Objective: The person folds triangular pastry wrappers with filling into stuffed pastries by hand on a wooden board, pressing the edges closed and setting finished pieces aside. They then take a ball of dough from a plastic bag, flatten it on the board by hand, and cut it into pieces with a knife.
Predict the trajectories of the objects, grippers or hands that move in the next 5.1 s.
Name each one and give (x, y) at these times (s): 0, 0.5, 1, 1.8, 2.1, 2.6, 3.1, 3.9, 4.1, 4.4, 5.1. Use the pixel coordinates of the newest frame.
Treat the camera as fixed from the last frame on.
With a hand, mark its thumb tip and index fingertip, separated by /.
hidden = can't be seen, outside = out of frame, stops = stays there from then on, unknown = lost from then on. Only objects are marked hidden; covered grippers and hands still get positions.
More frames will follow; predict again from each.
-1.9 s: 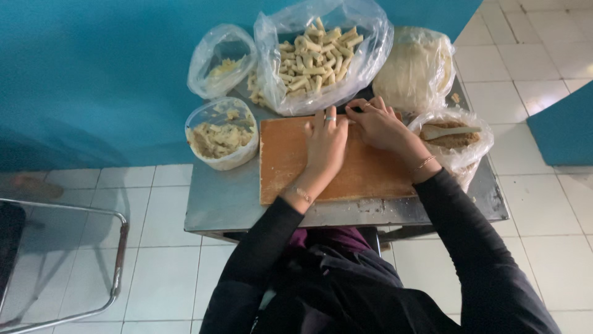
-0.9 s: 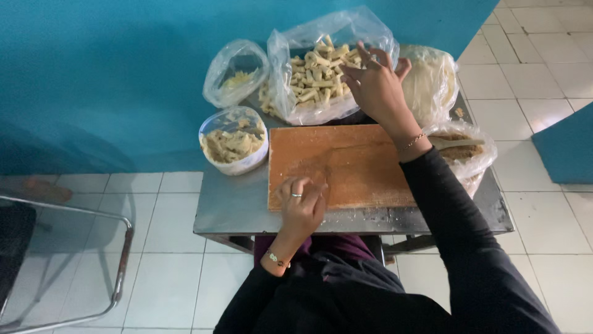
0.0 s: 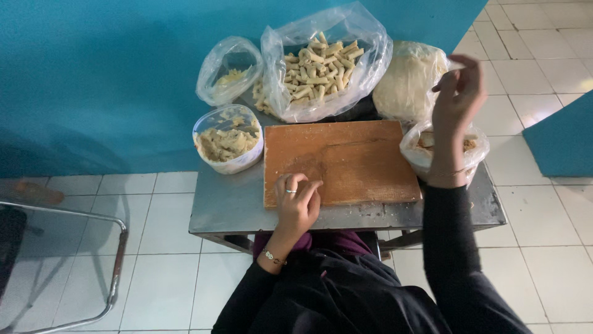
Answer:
left hand: (314, 192)/(319, 182) (320, 192)/(324, 182) (404, 125)/(408, 112) (382, 98)/(393, 70) (400, 114)/(411, 97) (234, 76)/(237, 67) (224, 84)/(239, 83) (266, 135)/(272, 125) (256, 163)/(262, 154) (258, 173)/(264, 163) (268, 171)/(273, 162)
right hand: (454, 70)/(449, 59) (414, 121)/(435, 111) (469, 53)/(461, 61) (435, 95)/(436, 58) (413, 113)/(409, 105) (412, 94)/(410, 77) (424, 110)/(426, 112) (417, 95)/(424, 86) (420, 101)/(428, 96) (432, 87)/(444, 80) (426, 71)/(420, 66)

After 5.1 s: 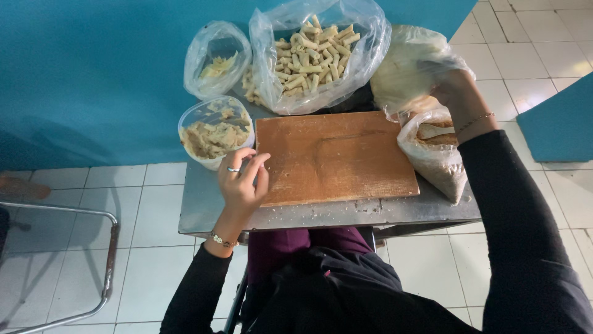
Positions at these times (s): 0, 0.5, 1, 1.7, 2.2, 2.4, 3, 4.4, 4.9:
stack of round pale yellow pastry wrappers: hidden (402, 74) (401, 71) (403, 156) (343, 154) stops
left hand: (260, 165)/(266, 156) (285, 161)/(291, 152) (383, 115)/(384, 88) (361, 123)/(387, 113) (352, 113)/(377, 103) (364, 112)/(386, 99) (407, 120)/(406, 105) (406, 119)/(394, 113) (399, 109)/(395, 108)
right hand: (423, 56)/(418, 51) (412, 57)/(406, 53) (395, 65)/(393, 54) (422, 147)/(415, 133) (425, 92)/(434, 74) (434, 95)/(454, 60) (414, 111)/(413, 101) (403, 121)/(393, 103) (395, 113)/(398, 108)

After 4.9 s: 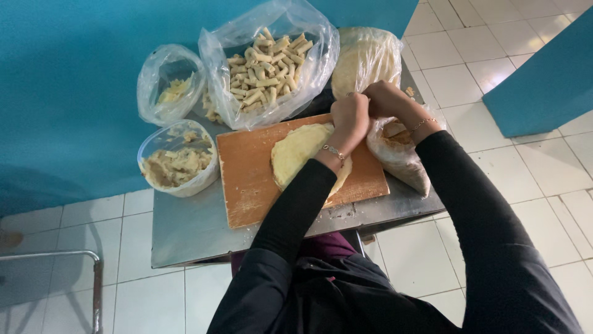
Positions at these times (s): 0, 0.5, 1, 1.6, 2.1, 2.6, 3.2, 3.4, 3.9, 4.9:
stack of round pale yellow pastry wrappers: (309, 158) (309, 158) (309, 158) (313, 159) (296, 178) (300, 176) (301, 166) stops
left hand: (367, 107)/(363, 106) (371, 110)/(362, 107) (329, 106)/(323, 111) (283, 188)/(282, 178) (263, 188)/(254, 177) (282, 186)/(261, 180) (278, 156)/(266, 147) (262, 153)/(250, 135) (302, 154)/(299, 124) (315, 150)/(295, 120)
right hand: (364, 111)/(366, 106) (364, 113)/(358, 107) (352, 118)/(350, 113) (320, 143)/(327, 121) (293, 210)/(287, 163) (325, 158)/(330, 137) (315, 159)/(333, 137) (320, 155)/(338, 117) (303, 159)/(299, 126) (301, 157)/(295, 126)

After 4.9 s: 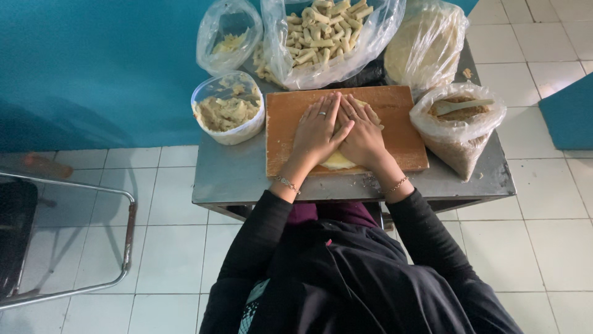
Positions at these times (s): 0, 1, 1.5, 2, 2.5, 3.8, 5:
black-handled kitchen knife: hidden hidden hidden (353, 78) (367, 81) (344, 138) (345, 135)
left hand: (352, 125)/(336, 93) (353, 122)/(336, 92) (348, 120)/(335, 91) (324, 111)/(327, 93) (304, 114)/(307, 98) (314, 121)/(330, 110) (314, 129)/(336, 123)
right hand: (337, 131)/(336, 98) (336, 128)/(336, 97) (336, 129)/(333, 96) (353, 87)/(358, 70) (374, 88)/(385, 70) (361, 163)/(347, 140) (353, 157)/(349, 131)

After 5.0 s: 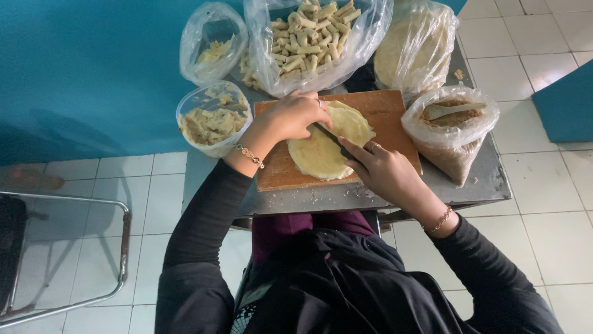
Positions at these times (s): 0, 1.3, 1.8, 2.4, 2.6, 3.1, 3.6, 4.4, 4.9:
black-handled kitchen knife: (337, 141) (375, 132) (405, 134) (398, 139) (396, 138) (398, 136) (338, 143) (332, 148) (332, 140)
left hand: (306, 134)/(328, 127) (322, 175)/(336, 150) (327, 147)/(322, 146) (326, 141)/(327, 148) (324, 145)/(327, 148) (342, 151)/(348, 112) (313, 108)/(334, 96) (308, 110)/(328, 102) (309, 136)/(333, 132)
right hand: (346, 163)/(341, 137) (387, 155)/(386, 122) (418, 161)/(420, 128) (411, 162)/(410, 130) (410, 163)/(408, 131) (408, 160)/(409, 127) (349, 165)/(343, 136) (352, 176)/(335, 146) (341, 163)/(339, 138)

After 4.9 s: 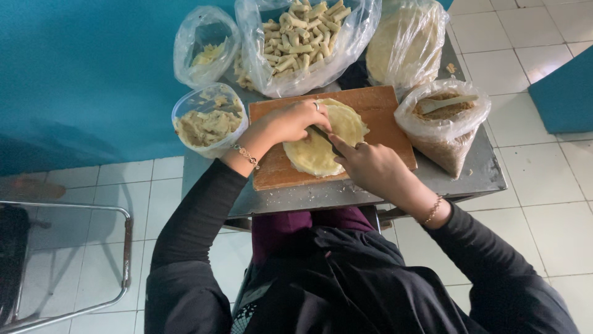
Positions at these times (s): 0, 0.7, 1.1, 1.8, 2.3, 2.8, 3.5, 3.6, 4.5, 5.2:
black-handled kitchen knife: (328, 138) (324, 134) (329, 136) (325, 135) (326, 135) (324, 135) (332, 141) (339, 144) (341, 147) (353, 154)
left hand: (306, 136)/(329, 130) (305, 140)/(328, 128) (305, 139)/(328, 128) (305, 138)/(329, 129) (307, 139)/(327, 127) (307, 139)/(329, 126) (304, 141)/(326, 129) (305, 140)/(327, 130) (316, 151)/(343, 135) (317, 149)/(345, 135)
right hand: (337, 161)/(334, 136) (336, 154)/(330, 131) (348, 162)/(337, 137) (342, 151)/(326, 125) (339, 153)/(329, 128) (343, 155)/(333, 130) (350, 164)/(340, 140) (356, 166)/(344, 143) (360, 172)/(347, 145) (371, 178)/(361, 151)

